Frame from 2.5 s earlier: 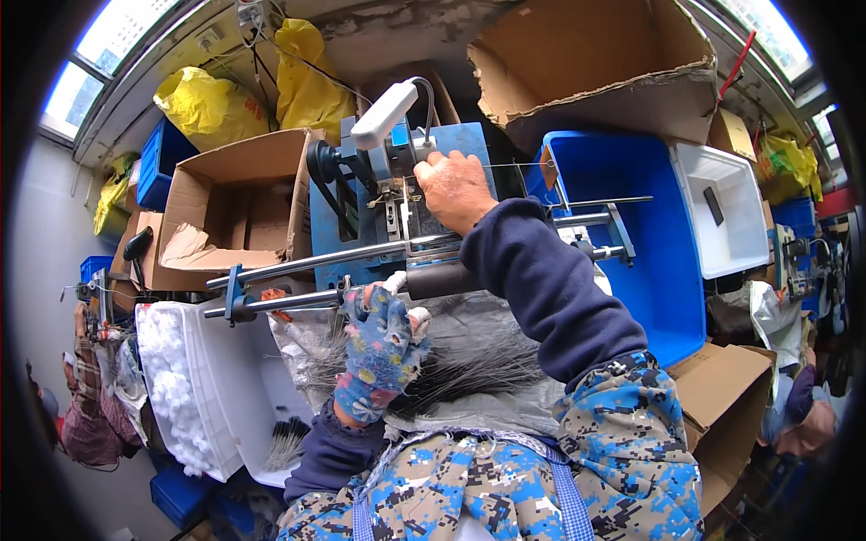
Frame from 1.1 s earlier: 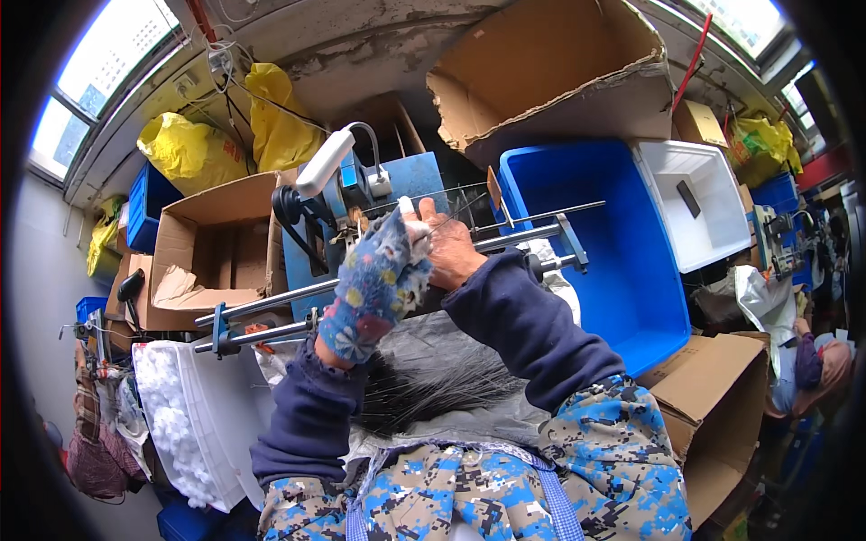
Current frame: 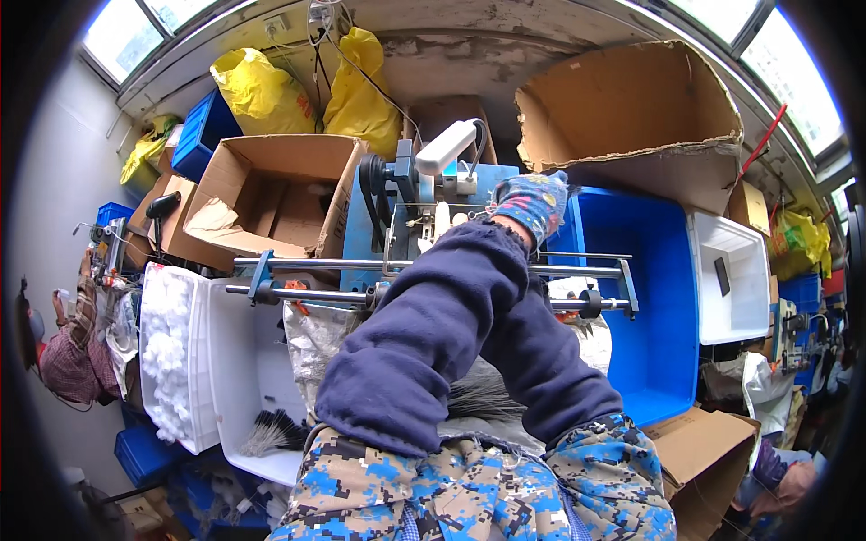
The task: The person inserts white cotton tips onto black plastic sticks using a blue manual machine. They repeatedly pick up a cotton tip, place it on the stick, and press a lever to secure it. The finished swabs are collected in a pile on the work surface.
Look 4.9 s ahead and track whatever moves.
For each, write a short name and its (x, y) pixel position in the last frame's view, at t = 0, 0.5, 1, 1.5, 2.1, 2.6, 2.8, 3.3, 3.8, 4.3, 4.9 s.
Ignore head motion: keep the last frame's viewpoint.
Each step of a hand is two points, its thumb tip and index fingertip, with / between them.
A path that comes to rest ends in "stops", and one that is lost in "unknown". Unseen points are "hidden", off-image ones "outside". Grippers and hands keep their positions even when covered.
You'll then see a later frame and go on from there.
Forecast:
thin wire brush with black bristles: hidden (483, 250) (276, 328) (517, 234) (521, 209) (519, 206) (523, 206) (507, 207) (503, 207) hidden hidden
thin wire brush with black bristles: hidden hidden hidden hidden hidden hidden (375, 358) (376, 358) (350, 357) (301, 361) (500, 206)
left hand: (583, 217)/(586, 199) (458, 273)/(465, 247) (291, 344)/(298, 334) (375, 378)/(373, 353) (367, 372)/(374, 356) (385, 374)/(382, 358) (389, 376)/(388, 360) (392, 374)/(390, 359) (368, 368)/(365, 357) (323, 356)/(320, 350) (368, 372)/(367, 353)
right hand: (456, 272)/(460, 237) (490, 243)/(498, 219) (542, 335)/(533, 324) (502, 254)/(493, 244) (461, 215)/(460, 213) (458, 214)/(456, 211) (461, 213)/(466, 201) (457, 248)/(482, 208) (467, 250)/(486, 215) (536, 282)/(529, 279) (485, 222)/(475, 214)

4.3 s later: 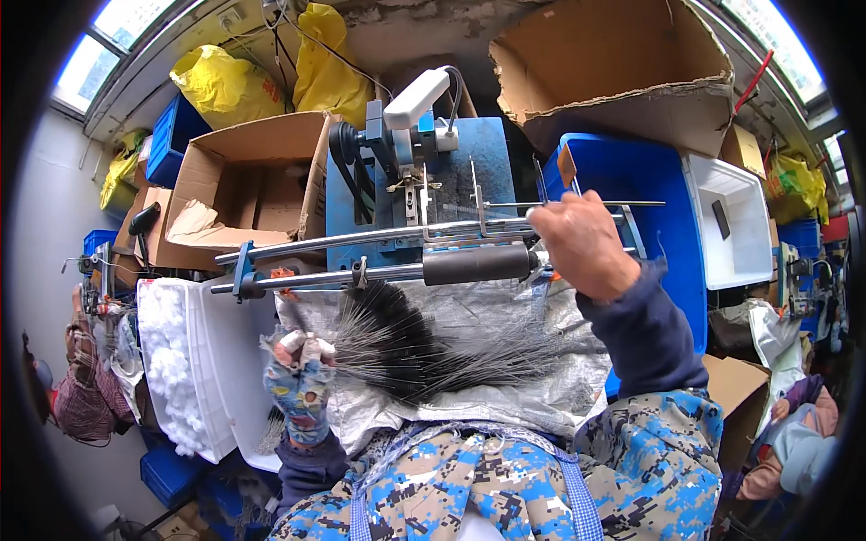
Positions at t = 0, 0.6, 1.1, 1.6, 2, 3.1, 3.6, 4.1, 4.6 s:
thin wire brush with black bristles: (300, 346) (496, 157) (517, 163) (520, 159) (507, 158) (498, 208) hidden hidden hidden
thin wire brush with black bristles: hidden hidden hidden hidden (381, 329) (302, 342) (542, 180) (518, 161) (519, 158)
left hand: (323, 339)/(320, 332) (374, 348)/(371, 328) (363, 344)/(367, 332) (372, 348)/(376, 330) (397, 342)/(391, 330) (326, 337)/(315, 327) (381, 340)/(380, 317) (369, 341)/(372, 326) (391, 345)/(391, 331)
right hand: (543, 237)/(535, 234) (481, 175)/(470, 167) (460, 172)/(459, 167) (457, 171)/(457, 161) (467, 216)/(485, 172) (544, 227)/(538, 226) (522, 198)/(503, 196) (449, 172)/(453, 167) (454, 172)/(451, 166)

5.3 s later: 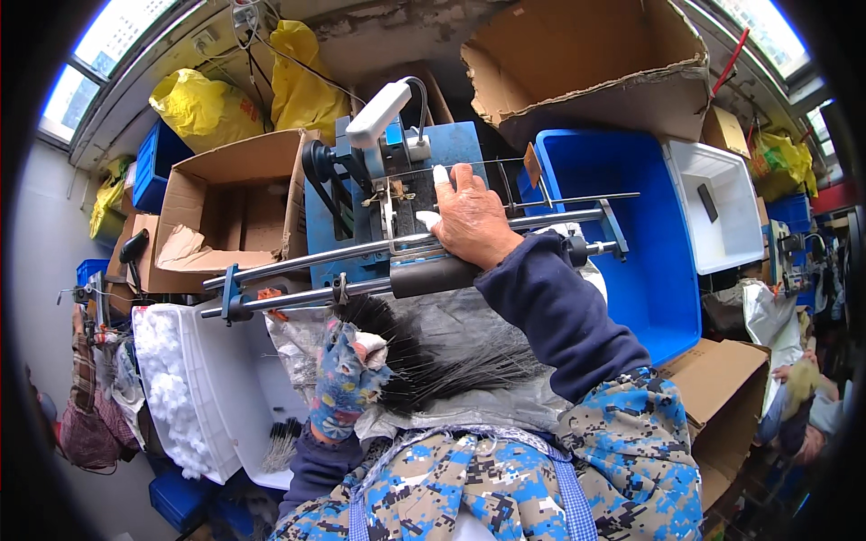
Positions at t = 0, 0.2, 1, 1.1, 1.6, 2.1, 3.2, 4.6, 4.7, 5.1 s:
sliding carriage with dark cylindrical handle: (442, 276) (402, 282) (452, 274) stops
thin wire brush with black bristles: (463, 165) (428, 170) (460, 186) hidden hidden hidden hidden hidden hidden hidden
thin wire brush with black bristles: (365, 344) (354, 347) (320, 352) (293, 356) (470, 170) (488, 166) (477, 163) hidden hidden hidden
thin wire brush with black bristles: hidden hidden hidden hidden hidden hidden (374, 344) (404, 331) (396, 328) (493, 170)
left hand: (379, 357)/(378, 343) (373, 363)/(369, 347) (338, 354)/(332, 347) (321, 352)/(317, 347) (365, 360)/(358, 335) (352, 360)/(353, 345) (385, 356)/(384, 343) (400, 350)/(391, 334) (418, 358)/(410, 335) (364, 359)/(360, 339)
right hand: (424, 219)/(443, 174) (387, 226)/(408, 176) (502, 203)/(493, 202) (510, 268)/(503, 263) (466, 194)/(446, 183) (433, 179)/(430, 174) (437, 219)/(454, 175) (434, 346)/(418, 324) (409, 345)/(393, 333) (435, 183)/(428, 178)

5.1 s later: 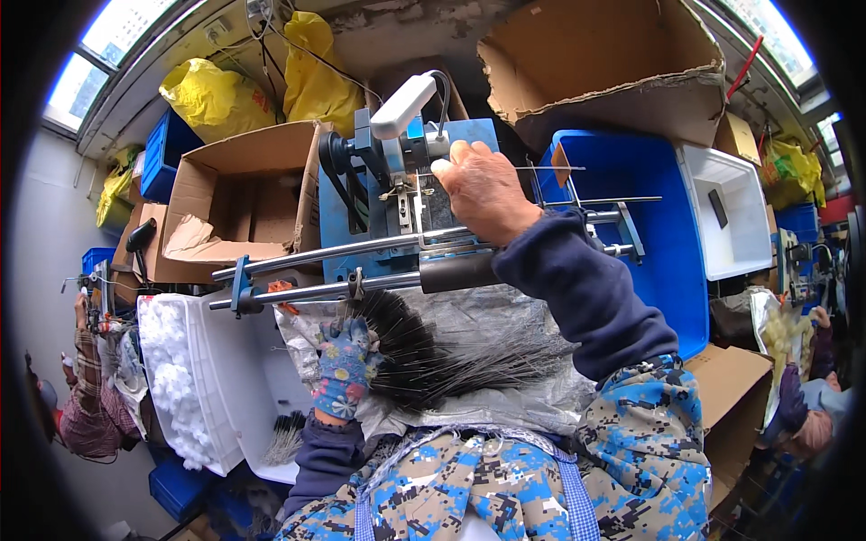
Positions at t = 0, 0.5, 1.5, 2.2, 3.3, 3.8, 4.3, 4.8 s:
sliding carriage with dark cylindrical handle: (471, 272) (471, 272) (473, 274) (423, 278) (469, 272) stops
thin wire brush with black bristles: (514, 168) (506, 165) (494, 162) (452, 165) hidden hidden hidden hidden
thin wire brush with black bristles: hidden hidden (361, 343) (366, 342) (442, 316) (507, 164) stops
left hand: (375, 355)/(372, 334) (372, 361)/(369, 343) (373, 359)/(373, 340) (380, 354)/(375, 337) (415, 358)/(410, 343) (370, 357)/(374, 335) (375, 350)/(373, 333) (384, 344)/(384, 333)
right hand: (455, 179)/(448, 173) (448, 179)/(445, 172) (459, 203)/(471, 165) (414, 221)/(434, 171) (468, 300)/(437, 293) (442, 174)/(440, 169) (446, 178)/(442, 171) (439, 176)/(435, 171)

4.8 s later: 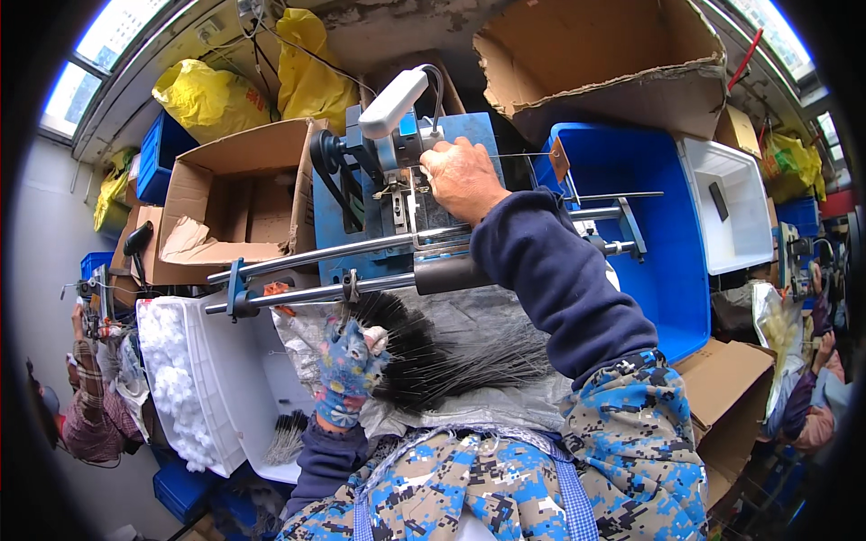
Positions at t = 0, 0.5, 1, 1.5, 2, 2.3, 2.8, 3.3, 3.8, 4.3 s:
sliding carriage with dark cylindrical handle: (465, 275) (465, 274) (444, 277) (446, 275) (471, 272) stops
thin wire brush with black bristles: (498, 156) (486, 155) (468, 160) (471, 158) (491, 155) hidden hidden hidden hidden hidden
thin wire brush with black bristles: hidden hidden (386, 339) (367, 341) (368, 337) (339, 347) (563, 138) (503, 155) (502, 156) (493, 156)
left hand: (382, 345)/(381, 334) (392, 346)/(392, 329) (395, 346)/(395, 334) (376, 353)/(375, 335) (377, 349)/(375, 330) (359, 351)/(355, 339) (386, 358)/(369, 328) (374, 359)/(375, 340) (383, 352)/(378, 334) (377, 344)/(375, 327)
right hand: (435, 173)/(430, 167) (455, 212)/(469, 166) (427, 212)/(448, 165) (435, 215)/(453, 166) (499, 168)/(494, 165) (525, 301)/(512, 292) (544, 172)/(522, 153) (440, 173)/(438, 168) (436, 172)/(433, 168) (461, 212)/(473, 170)

